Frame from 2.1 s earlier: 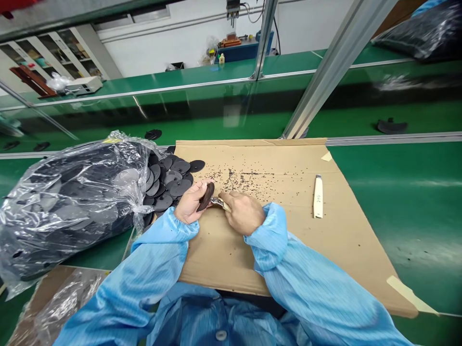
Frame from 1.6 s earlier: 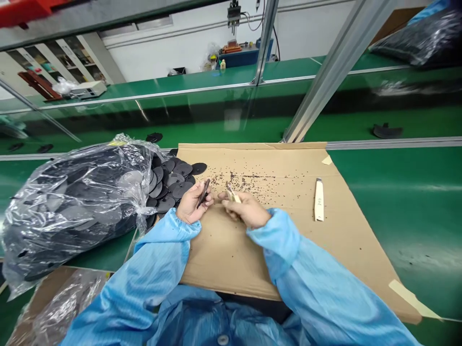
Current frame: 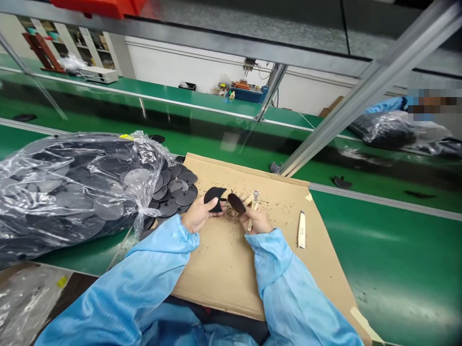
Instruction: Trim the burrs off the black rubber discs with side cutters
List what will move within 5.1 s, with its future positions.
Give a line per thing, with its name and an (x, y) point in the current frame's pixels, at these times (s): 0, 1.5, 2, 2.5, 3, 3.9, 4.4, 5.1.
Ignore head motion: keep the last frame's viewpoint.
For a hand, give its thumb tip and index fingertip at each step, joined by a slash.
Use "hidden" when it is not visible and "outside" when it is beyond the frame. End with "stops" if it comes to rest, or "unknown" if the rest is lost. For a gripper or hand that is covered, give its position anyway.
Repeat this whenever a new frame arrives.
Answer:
side cutters with cream handles: (254, 202) (245, 206) (246, 207) (238, 213) (238, 211) (236, 218) (231, 221) (245, 207)
curved black plastic piece: (214, 198) (214, 206) (214, 208) (212, 207) (212, 206) (211, 208) (210, 208) (185, 137)
flat black rubber disc: (237, 203) (215, 204) (215, 205) (213, 205) (213, 204) (212, 206) (211, 207) (185, 137)
left hand: (221, 199)/(221, 197) (226, 208)/(225, 203) (227, 210)/(225, 205) (222, 200)/(223, 206) (223, 203)/(221, 196) (218, 203)/(219, 202) (219, 203)/(220, 205) (200, 145)/(198, 136)
right hand: (240, 206)/(241, 200) (227, 209)/(232, 205) (226, 211)/(232, 207) (227, 212)/(226, 207) (228, 208)/(227, 204) (227, 214)/(224, 210) (227, 214)/(221, 209) (238, 203)/(235, 201)

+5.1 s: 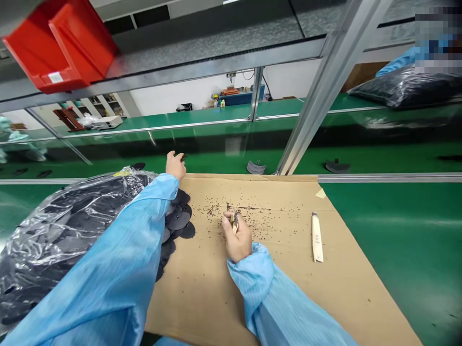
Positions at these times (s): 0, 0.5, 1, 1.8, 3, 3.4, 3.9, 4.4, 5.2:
side cutters with cream handles: (235, 221) (243, 220) (241, 219) (216, 226) (218, 227) (218, 229) (225, 223) (216, 232) (208, 237)
curved black plastic piece: (180, 158) (174, 168) stops
curved black plastic piece: (256, 167) (259, 165) (253, 162) (163, 234) (164, 233) (164, 232) (162, 232) (166, 235) (177, 244)
flat black rubber disc: (180, 158) (174, 168) stops
left hand: (187, 164)/(184, 155) (253, 170)/(241, 163) (239, 162)/(238, 162) (195, 219)/(196, 217) (196, 218)/(195, 215) (195, 217)/(194, 214) (195, 217)/(194, 211) (192, 214)/(192, 206) (196, 219)/(200, 214)
right hand: (225, 218)/(224, 215) (233, 213)/(230, 216) (226, 217)/(232, 210) (212, 230)/(213, 217) (224, 232)/(215, 219) (217, 233)/(211, 223) (215, 230)/(215, 220) (214, 235)/(209, 223) (212, 244)/(205, 232)

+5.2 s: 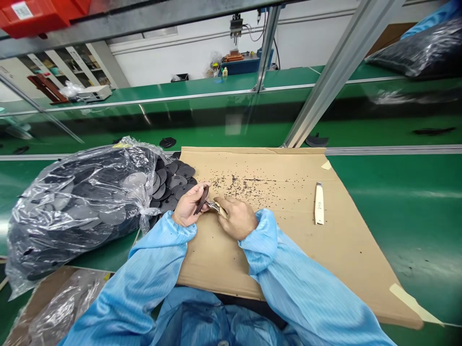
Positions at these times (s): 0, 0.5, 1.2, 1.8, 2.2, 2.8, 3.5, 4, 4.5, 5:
side cutters with cream handles: (216, 207) (216, 208) (247, 185) (213, 170) (193, 161) (215, 201) (239, 182) (237, 184) (233, 191) (233, 191)
curved black plastic piece: (202, 199) (203, 200) (217, 192) hidden hidden (210, 204) (199, 189) (200, 187) (211, 194) (210, 195)
flat black rubber disc: hidden hidden hidden hidden hidden (217, 186) (223, 185) (230, 183) (212, 190) (210, 192)
left hand: (206, 188)/(209, 185) (207, 189)/(211, 187) (209, 188)/(205, 184) (217, 200)/(214, 190) (220, 202)/(218, 195) (217, 200)/(214, 193) (207, 186)/(208, 184) (208, 186)/(209, 184) (216, 195)/(217, 187) (213, 192)/(214, 186)
right hand: (220, 212)/(213, 202) (224, 214)/(216, 206) (232, 189)/(231, 183) (186, 177)/(188, 172) (199, 169)/(197, 162) (218, 202)/(212, 194) (238, 185)/(237, 176) (233, 186)/(232, 181) (221, 193)/(226, 191) (219, 194)/(223, 189)

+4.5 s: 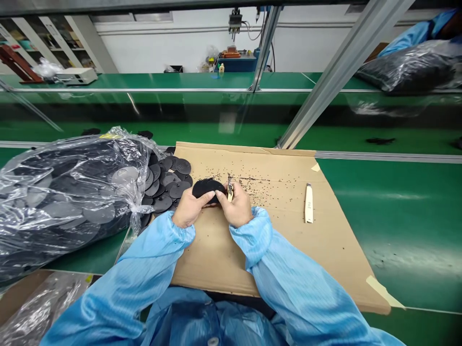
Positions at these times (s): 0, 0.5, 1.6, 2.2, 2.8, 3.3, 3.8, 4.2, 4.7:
side cutters with cream handles: (230, 189) (230, 189) (229, 196) (229, 196) (233, 192) (233, 191) (232, 192) (251, 184) (247, 185)
curved black plastic piece: (208, 191) (206, 192) (208, 194) (206, 194) (210, 190) (208, 192) (215, 195) (204, 184) (198, 124)
flat black rubber disc: (209, 187) (206, 190) (208, 193) (206, 194) (210, 190) (209, 191) (215, 194) (205, 183) (198, 124)
left hand: (214, 193)/(214, 184) (210, 190)/(211, 184) (209, 189)/(212, 190) (210, 191)/(204, 183) (210, 194)/(207, 190) (204, 194)/(204, 192) (204, 196)/(208, 196) (204, 188)/(200, 184) (200, 129)/(201, 123)
right hand: (218, 191)/(223, 189) (216, 192)/(220, 187) (217, 195)/(215, 192) (218, 195)/(216, 189) (224, 191)/(224, 187) (225, 192)/(223, 184) (226, 195)/(222, 185) (238, 181)/(239, 180) (239, 180)/(237, 182)

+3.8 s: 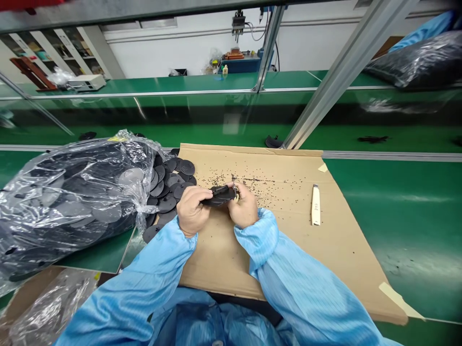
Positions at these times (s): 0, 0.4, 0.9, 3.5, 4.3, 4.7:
side cutters with cream handles: (236, 193) (255, 185) (251, 186) (235, 188) (226, 193) (227, 193)
curved black plastic piece: (219, 196) (208, 185) (204, 125) (176, 137) stops
curved black plastic piece: (273, 142) (273, 142) (273, 142) (205, 185) stops
flat black rubber disc: (219, 195) (209, 184) (204, 125) (176, 137) stops
left hand: (208, 197)/(212, 196) (208, 189)/(203, 185) (204, 131)/(204, 124) (213, 180)/(216, 180) (208, 181)/(206, 185) (209, 181)/(206, 188)
right hand: (230, 196)/(225, 186) (242, 182)/(242, 181) (243, 181)/(240, 183) (223, 192)/(228, 184) (222, 194)/(224, 187) (227, 192)/(225, 187)

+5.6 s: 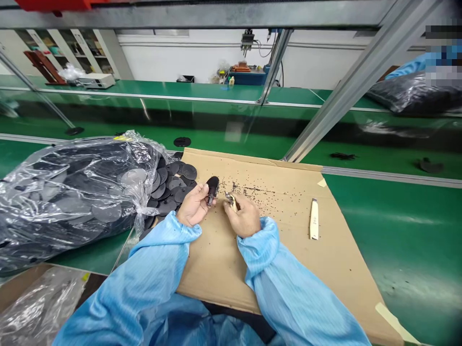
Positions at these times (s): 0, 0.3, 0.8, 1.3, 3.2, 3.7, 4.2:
side cutters with cream handles: (231, 201) (224, 206) (218, 208) (219, 209) (208, 171) (237, 203) (239, 198)
curved black plastic piece: (212, 189) (207, 193) (207, 199) (208, 200) (213, 203) (210, 191) (217, 196)
flat black rubber disc: hidden hidden hidden hidden (197, 177) (221, 193) (218, 193)
left hand: (210, 185)/(208, 185) (210, 186)/(210, 185) (212, 188)/(212, 187) (214, 188)/(213, 188) (222, 190)/(223, 192) (220, 192)/(219, 187) (224, 198)/(222, 191)
right hand: (227, 202)/(225, 197) (222, 207)/(219, 201) (219, 210)/(216, 205) (222, 211)/(218, 206) (203, 175)/(199, 169) (231, 199)/(227, 192) (227, 196)/(227, 193)

